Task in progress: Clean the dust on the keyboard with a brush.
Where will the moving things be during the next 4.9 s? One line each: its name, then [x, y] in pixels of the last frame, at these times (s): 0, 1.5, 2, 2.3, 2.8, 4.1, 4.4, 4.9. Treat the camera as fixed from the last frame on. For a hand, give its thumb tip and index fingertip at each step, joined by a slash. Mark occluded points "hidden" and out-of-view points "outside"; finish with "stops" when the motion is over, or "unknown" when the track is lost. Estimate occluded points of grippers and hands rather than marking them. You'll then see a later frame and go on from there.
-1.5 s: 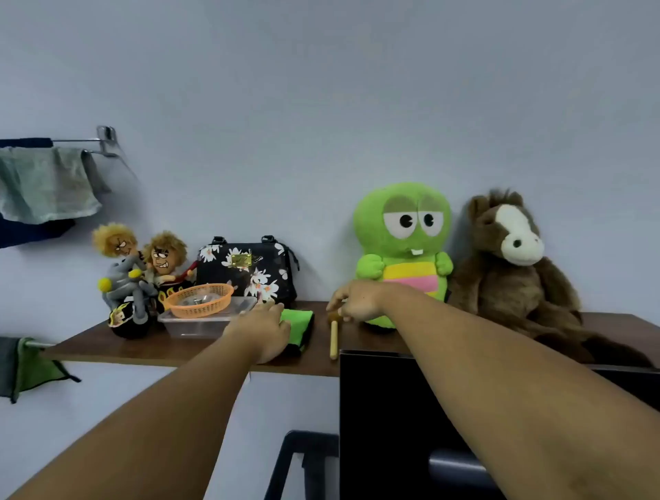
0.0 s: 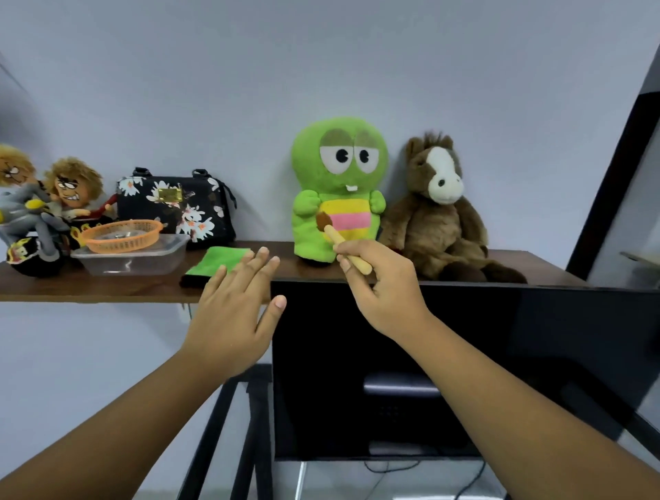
small wooden-handled brush: [343, 244] outside outside outside outside outside outside outside
left hand: [279, 295]/[276, 258] outside outside outside outside outside outside outside
right hand: [349, 259]/[339, 250] outside outside outside outside outside outside outside

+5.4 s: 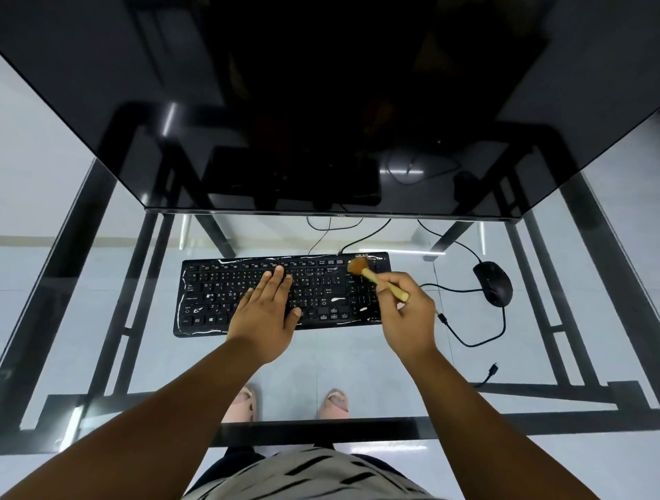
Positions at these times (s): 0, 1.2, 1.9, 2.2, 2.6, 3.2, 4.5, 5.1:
small wooden-handled brush: [378, 280] [339, 286] [213, 289] [212, 288] [195, 309] [243, 305] [246, 299] [256, 305]
left hand: [296, 304]/[287, 271] [255, 306]/[244, 272] [189, 347]/[157, 292] [188, 352]/[156, 293] [187, 353]/[155, 294] [187, 349]/[155, 293] [188, 350]/[167, 291] [221, 334]/[199, 275]
right hand: [383, 286]/[376, 282] [337, 294]/[336, 282] [216, 302]/[217, 287] [210, 300]/[214, 285] [203, 319]/[200, 306] [244, 316]/[242, 304] [250, 311]/[247, 302] [257, 314]/[255, 305]

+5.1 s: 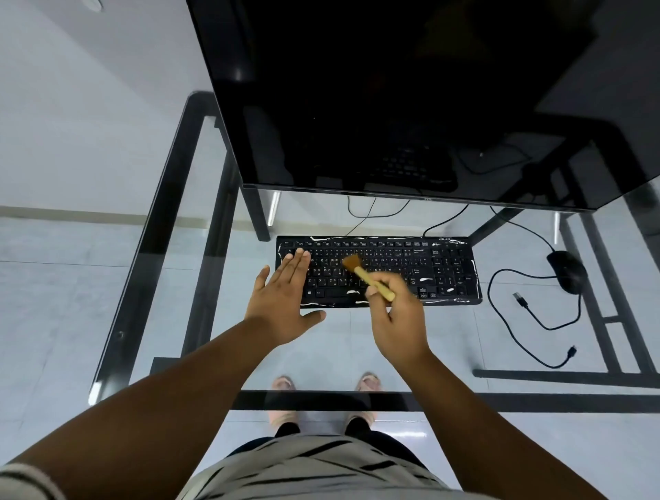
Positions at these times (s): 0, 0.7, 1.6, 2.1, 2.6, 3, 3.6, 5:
small wooden-handled brush: [368, 278] [358, 298] [408, 282] [423, 289] [439, 299] [445, 307] [480, 283] [510, 280]
left hand: [325, 305]/[304, 249] [326, 310]/[303, 248] [351, 312]/[326, 260] [361, 311]/[333, 262] [380, 308]/[352, 259] [387, 307]/[359, 258] [399, 310]/[368, 259] [420, 300]/[392, 258]
right hand: [371, 287]/[367, 279] [367, 303]/[361, 298] [410, 294]/[407, 284] [427, 299]/[422, 292] [448, 306]/[438, 300] [456, 311]/[446, 307] [490, 290]/[482, 283] [513, 294]/[512, 287]

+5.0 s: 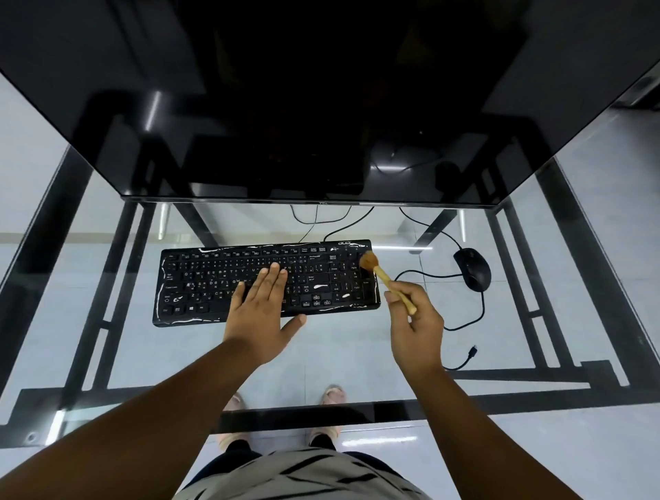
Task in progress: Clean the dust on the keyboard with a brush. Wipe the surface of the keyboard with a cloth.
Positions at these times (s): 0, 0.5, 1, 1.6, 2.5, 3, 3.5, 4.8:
small wooden-handled brush: [389, 282] [285, 313] [243, 347] stops
black keyboard: [267, 282] [267, 282] [267, 282] [268, 281] [269, 280] [274, 269] [268, 268] [268, 268]
left hand: [303, 309]/[280, 266] [208, 292]/[200, 262] [184, 299]/[166, 272] [219, 320]/[162, 271] [215, 324]/[160, 259] [217, 311]/[168, 247] [172, 265]/[139, 224] outside
right hand: [392, 297]/[388, 290] [307, 324]/[299, 304] [264, 349]/[255, 343] [307, 311]/[360, 263] [321, 316]/[377, 249] [325, 305]/[378, 247] [271, 238]/[313, 204] outside

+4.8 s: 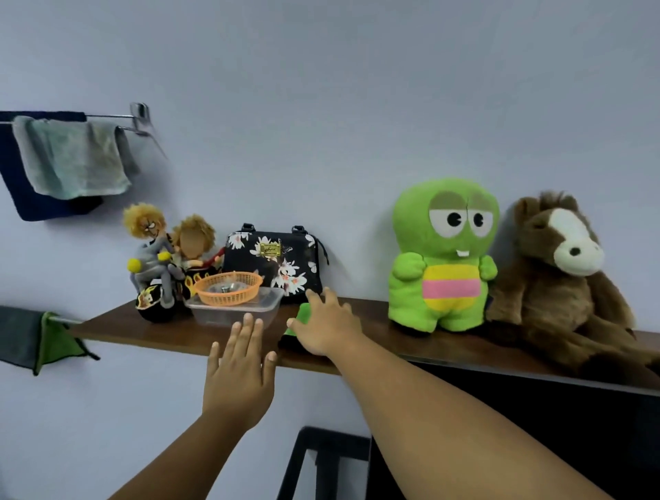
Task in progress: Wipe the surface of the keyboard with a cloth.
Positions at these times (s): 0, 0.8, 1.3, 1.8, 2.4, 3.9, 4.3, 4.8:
green cloth: [298, 326] [312, 298] [419, 305] outside outside outside outside outside
left hand: [268, 351]/[256, 316] [269, 350]/[262, 316] [360, 379]/[345, 333] outside/[433, 490] outside outside outside outside
right hand: [289, 319]/[309, 289] [320, 306]/[314, 295] [426, 325]/[420, 277] outside/[556, 492] outside outside outside outside

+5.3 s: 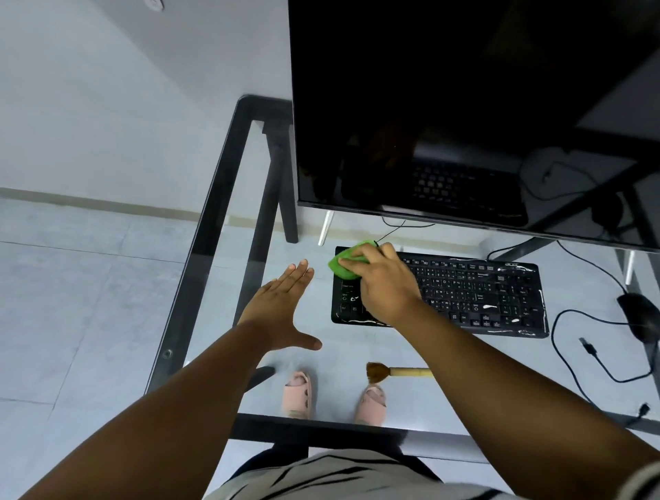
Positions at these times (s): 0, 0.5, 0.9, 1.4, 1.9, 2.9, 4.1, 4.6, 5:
green cloth: [353, 262] [353, 306] [352, 307] [376, 314] [393, 316] [437, 320] [525, 338] [522, 324] [507, 314]
left hand: [323, 340]/[311, 265] [321, 340]/[310, 265] [321, 340]/[310, 265] [318, 330]/[309, 265] [336, 318]/[336, 276] [370, 323]/[368, 283] [430, 331]/[421, 291] [443, 336]/[427, 288] [446, 335]/[428, 287]
right hand: [368, 276]/[340, 257] [372, 318]/[343, 321] [371, 321]/[341, 324] [393, 331]/[367, 334] [406, 334]/[381, 334] [452, 338]/[425, 334] [533, 354]/[511, 343] [534, 338]/[515, 317] [513, 329]/[499, 306]

